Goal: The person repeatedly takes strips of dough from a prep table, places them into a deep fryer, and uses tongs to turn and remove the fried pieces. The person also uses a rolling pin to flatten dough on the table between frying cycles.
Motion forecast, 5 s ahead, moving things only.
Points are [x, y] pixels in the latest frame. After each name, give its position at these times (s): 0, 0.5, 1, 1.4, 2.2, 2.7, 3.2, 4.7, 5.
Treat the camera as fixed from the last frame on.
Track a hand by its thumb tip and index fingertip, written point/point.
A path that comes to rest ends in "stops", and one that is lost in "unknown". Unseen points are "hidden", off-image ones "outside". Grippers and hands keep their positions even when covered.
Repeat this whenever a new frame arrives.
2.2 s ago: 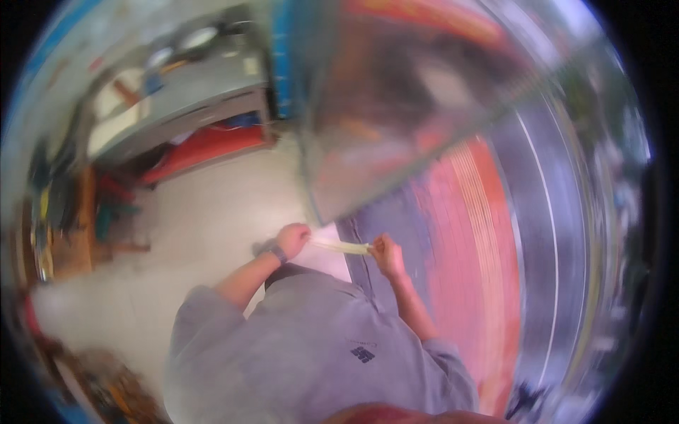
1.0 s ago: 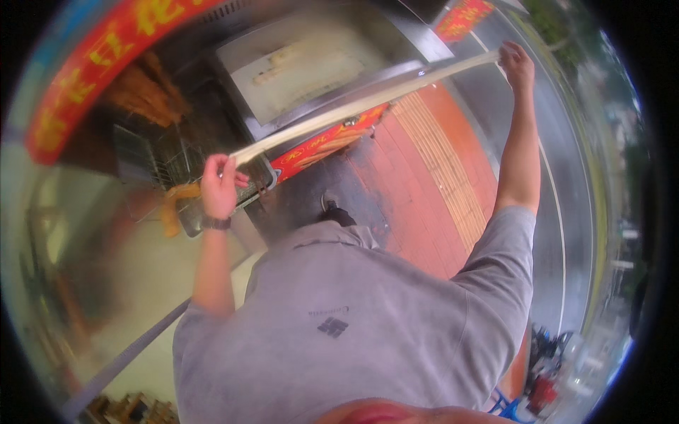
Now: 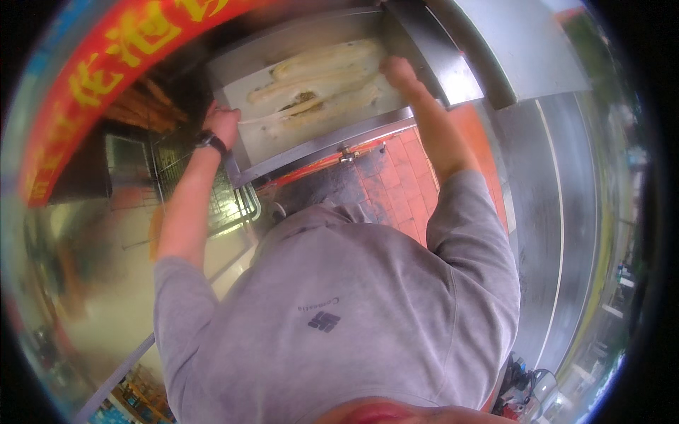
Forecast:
long doubled dough strip: [313, 104] [319, 100] [320, 101] [324, 101] [325, 102] [328, 102] [328, 101] hidden hidden
left hand: [229, 123]/[234, 121] [232, 122]/[236, 123] [232, 123]/[236, 125] [238, 122]/[243, 121] [242, 123]/[244, 125] [242, 121]/[243, 124] [240, 117]/[241, 117] [176, 355]/[180, 353] [155, 326]/[157, 322]
right hand: [389, 69]/[389, 68] [401, 60]/[399, 61] [396, 65]/[393, 60] [401, 68]/[402, 67] [400, 69]/[401, 67] [402, 64]/[404, 64] [402, 62]/[404, 62] [133, 304]/[132, 301] [130, 252]/[133, 246]

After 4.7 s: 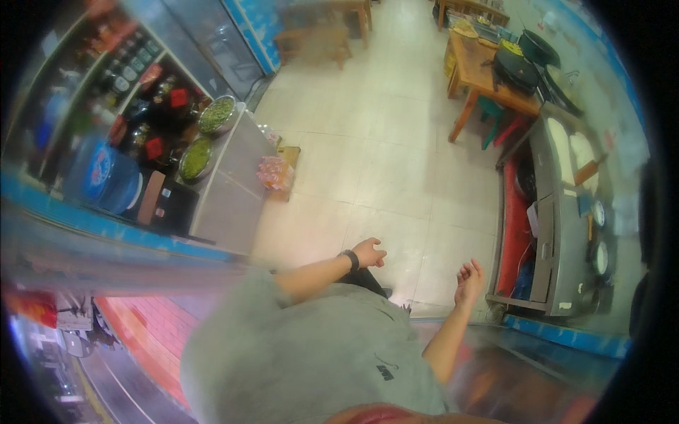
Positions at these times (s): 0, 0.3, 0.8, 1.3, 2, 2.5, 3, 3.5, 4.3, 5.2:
pale dough strip: [565, 305] [565, 305] [565, 305] [565, 305] [559, 306] [583, 236] [569, 229] [569, 229] [570, 227] [574, 225]
pale dough strip: [570, 192] [570, 192] [570, 192] [570, 192] [570, 192] [570, 192] [571, 195] [577, 222] stops
left hand: [385, 254]/[379, 245] [424, 232]/[423, 228] [507, 231]/[504, 232] [542, 280]/[539, 279] [561, 307]/[559, 307] [579, 227]/[577, 225] [562, 197]/[557, 195] [566, 214]/[564, 213] [566, 238]/[573, 233] [577, 211]/[575, 207]
right hand: [472, 267]/[473, 260] [502, 301]/[501, 299] [506, 328]/[503, 329] [573, 292]/[573, 294] [552, 310]/[550, 309] [584, 253]/[583, 255] [571, 201]/[571, 204] [579, 235]/[576, 239] [576, 237]/[576, 241] [571, 240]/[572, 244]

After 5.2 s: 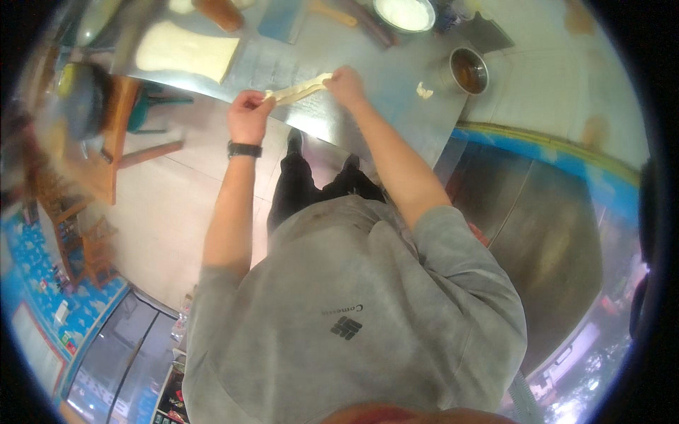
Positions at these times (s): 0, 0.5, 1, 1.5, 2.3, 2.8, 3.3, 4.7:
pale dough strip: [298, 93] [351, 180] [326, 310] [359, 374] [454, 364] [501, 330] [497, 301] [497, 302]
pale dough strip: [297, 88] [353, 191] [328, 324] [360, 386] [455, 376] [501, 340] [499, 310] [499, 310]
left hand: [270, 100]/[263, 100] [254, 151]/[251, 144] [313, 276]/[314, 272] [358, 355]/[360, 353] [429, 350]/[429, 348] [473, 326]/[471, 323] [480, 310]/[480, 308] [478, 299]/[476, 298]
right hand: [328, 83]/[336, 79] [439, 200]/[446, 193] [347, 326]/[350, 326] [372, 388]/[375, 387] [480, 378]/[480, 377] [531, 335]/[532, 333] [517, 292]/[519, 289] [519, 297]/[520, 295]

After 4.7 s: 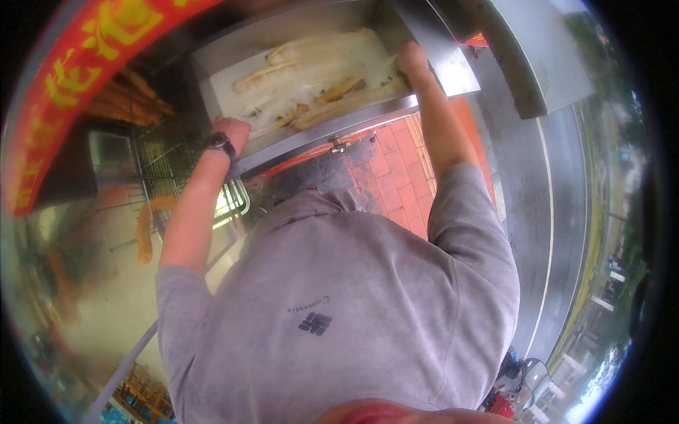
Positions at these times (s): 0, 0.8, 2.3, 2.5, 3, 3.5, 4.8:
long chopsticks (tongs): hidden hidden hidden hidden [215, 207] [327, 87] [329, 48]
left hand: [235, 137]/[237, 138] [233, 137]/[235, 136] [233, 149]/[234, 146] [253, 209]/[260, 201] [227, 309]/[226, 305] [244, 287]/[249, 288] [278, 284]/[279, 284]
right hand: [391, 58]/[392, 56] [392, 62]/[390, 60] [360, 75]/[362, 77] [269, 197]/[267, 194] [218, 203]/[218, 200] [379, 66]/[364, 69] [358, 25]/[346, 34]

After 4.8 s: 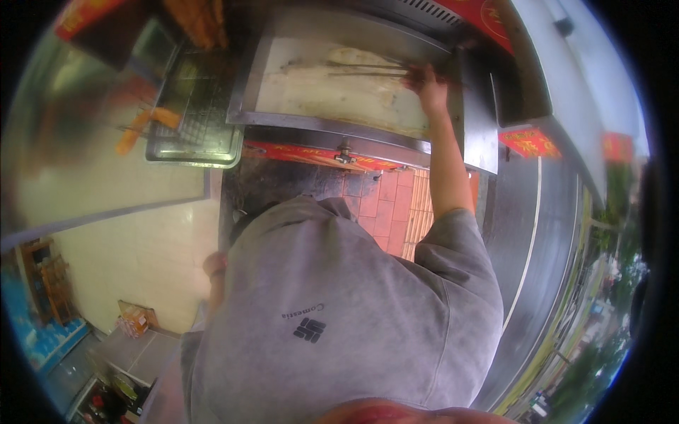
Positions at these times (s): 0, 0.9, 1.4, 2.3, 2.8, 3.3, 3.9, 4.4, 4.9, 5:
long chopsticks (tongs): [390, 71] [425, 64] [409, 52] [381, 74] [397, 93] [398, 97] [429, 101] [402, 104] [357, 96] [356, 92]
left hand: [221, 254]/[222, 255] [218, 254]/[217, 257] [219, 253]/[219, 255] [219, 263]/[224, 263] [205, 264]/[209, 267] [210, 264]/[211, 265] [213, 255]/[214, 256] [211, 251]/[212, 255] [219, 260]/[220, 262] [217, 259]/[220, 261]
right hand: [427, 65]/[412, 68] [457, 54]/[444, 59] [457, 54]/[446, 54] [418, 75]/[425, 62] [429, 101]/[436, 90] [443, 98]/[432, 97] [461, 95]/[447, 96] [432, 93]/[419, 96] [393, 86]/[384, 88] [401, 84]/[392, 85]

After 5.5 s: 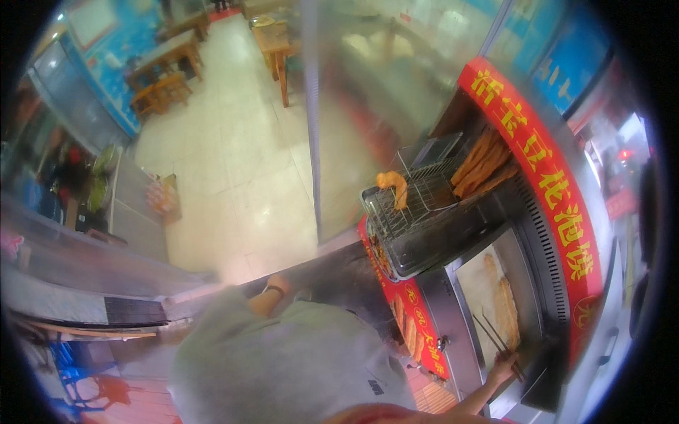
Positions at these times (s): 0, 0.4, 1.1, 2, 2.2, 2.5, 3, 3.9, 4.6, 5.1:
long chopsticks (tongs): [498, 343] [500, 346] [500, 355] [498, 346] [500, 352] [503, 365] [507, 355] [509, 345] [502, 335] [504, 321]
left hand: [286, 281]/[284, 285] [286, 267]/[287, 269] [295, 264]/[297, 263] [293, 264]/[290, 266] [288, 263]/[287, 265] [285, 267]/[280, 270] [288, 264]/[286, 267] [280, 274]/[278, 275] [284, 270]/[283, 271] [275, 282]/[271, 283]
right hand: [514, 352]/[512, 349] [506, 365]/[514, 363] [519, 366]/[511, 362] [514, 357]/[509, 351] [515, 364]/[509, 359] [517, 376]/[512, 371] [523, 366]/[516, 362] [519, 361]/[516, 356] [519, 344]/[512, 338] [521, 336]/[517, 330]

